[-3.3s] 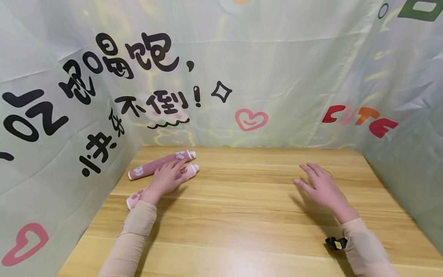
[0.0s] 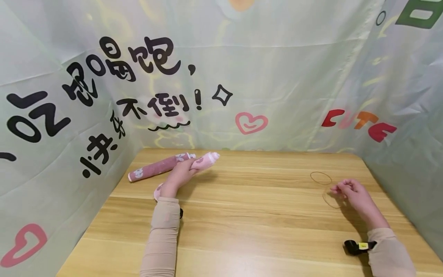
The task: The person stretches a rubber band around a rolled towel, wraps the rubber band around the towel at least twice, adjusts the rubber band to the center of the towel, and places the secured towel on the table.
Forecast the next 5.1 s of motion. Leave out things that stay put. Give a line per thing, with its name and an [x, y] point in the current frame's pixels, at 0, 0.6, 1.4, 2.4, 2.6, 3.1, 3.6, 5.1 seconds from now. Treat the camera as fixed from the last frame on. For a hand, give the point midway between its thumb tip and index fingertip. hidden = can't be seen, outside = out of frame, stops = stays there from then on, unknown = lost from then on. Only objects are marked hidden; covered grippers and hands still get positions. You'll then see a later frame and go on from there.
light pink rolled towel: [187, 174] [201, 170] [218, 173] [233, 176] [234, 176] [236, 176] [236, 177] [236, 172]
thin brown rubber band: [334, 198] [334, 189] [327, 183] [283, 166] [273, 163] [262, 164] [263, 167] [252, 168]
left hand: [202, 166] [215, 164] [233, 167] [248, 170] [249, 170] [251, 171] [254, 173] [252, 159]
right hand: [344, 186] [345, 176] [335, 173] [284, 163] [274, 163] [264, 164] [261, 168] [252, 180]

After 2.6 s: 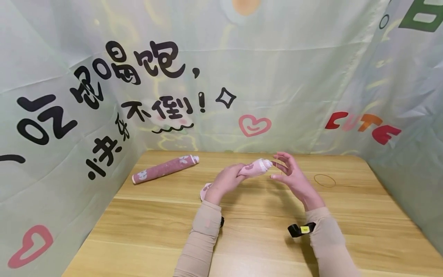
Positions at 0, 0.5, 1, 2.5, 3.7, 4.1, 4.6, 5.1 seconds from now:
light pink rolled towel: [237, 178] [239, 179] [240, 179] [240, 174] [236, 169] [232, 174] stops
thin brown rubber band: [277, 165] [266, 166] [267, 169] [255, 170] [254, 159] [253, 162] [257, 169] [253, 171]
left hand: [253, 172] [255, 173] [258, 175] [255, 161] [250, 156] [250, 160] [254, 169] [253, 169]
right hand: [278, 165] [268, 167] [265, 170] [256, 183] [274, 159] [264, 161] [261, 166] [255, 171]

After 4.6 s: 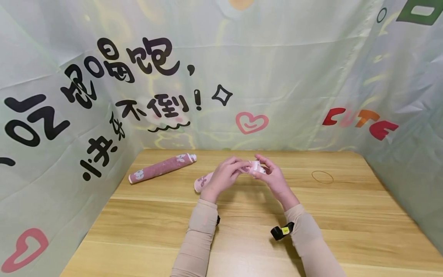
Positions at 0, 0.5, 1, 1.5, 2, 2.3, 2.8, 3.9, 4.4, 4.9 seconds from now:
light pink rolled towel: [229, 174] [229, 174] [230, 175] [233, 176] [238, 173] [245, 172] [239, 171] [240, 175] [247, 175] [249, 175]
thin brown rubber band: [255, 167] [251, 169] [250, 170] [252, 166] [253, 157] [257, 151] [236, 149] [220, 162] [224, 165] [227, 168]
left hand: [251, 167] [251, 167] [250, 166] [253, 165] [251, 158] [253, 151] [233, 149] [222, 161] [226, 163] [229, 164]
right hand: [258, 164] [252, 169] [253, 171] [259, 167] [267, 161] [267, 161] [264, 163] [240, 174] [248, 175] [250, 176]

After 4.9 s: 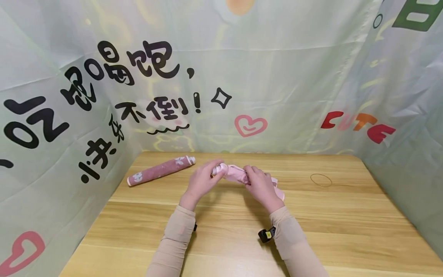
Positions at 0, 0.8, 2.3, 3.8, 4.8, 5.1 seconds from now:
light pink rolled towel: [248, 178] [250, 177] [256, 183] [247, 190] [248, 190] [244, 187]
thin brown rubber band: [226, 170] [225, 174] [236, 178] [234, 182] [227, 182] [226, 182]
left hand: [228, 167] [224, 171] [235, 176] [230, 172] [225, 173] [220, 170]
right hand: [249, 178] [253, 176] [239, 179] [244, 183] [232, 186] [232, 190]

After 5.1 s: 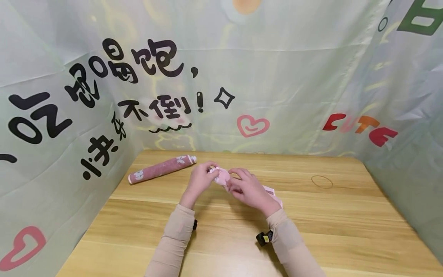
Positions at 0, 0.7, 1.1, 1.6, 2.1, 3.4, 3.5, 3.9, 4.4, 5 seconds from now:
thin brown rubber band: [228, 182] [231, 184] [235, 182] [236, 184] [234, 183] [229, 183] [229, 183] [230, 183] [234, 183] [237, 181]
left hand: [222, 170] [223, 172] [233, 173] [233, 177] [228, 173] [226, 173] [227, 174] [222, 172] [223, 170] [224, 168]
right hand: [233, 190] [236, 186] [241, 183] [242, 185] [238, 184] [231, 187] [232, 189] [236, 193] [238, 186] [242, 181]

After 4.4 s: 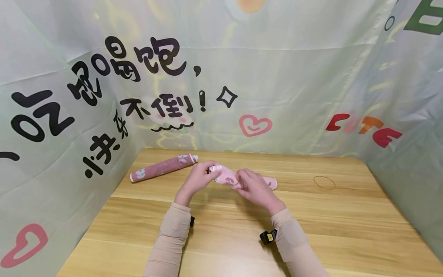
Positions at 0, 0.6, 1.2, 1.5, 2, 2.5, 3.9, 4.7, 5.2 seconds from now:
light pink rolled towel: [242, 181] [245, 181] [249, 184] [250, 185] [249, 188] [250, 186] [245, 181] [245, 179] [249, 178]
thin brown rubber band: [236, 183] [239, 181] [240, 177] [240, 178] [237, 179] [234, 180] [239, 180] [241, 178] [244, 176]
left hand: [225, 170] [226, 168] [235, 177] [236, 176] [232, 175] [231, 172] [226, 167] [227, 167] [233, 172]
right hand: [240, 186] [244, 181] [246, 179] [246, 181] [244, 181] [237, 184] [242, 185] [246, 179] [247, 178]

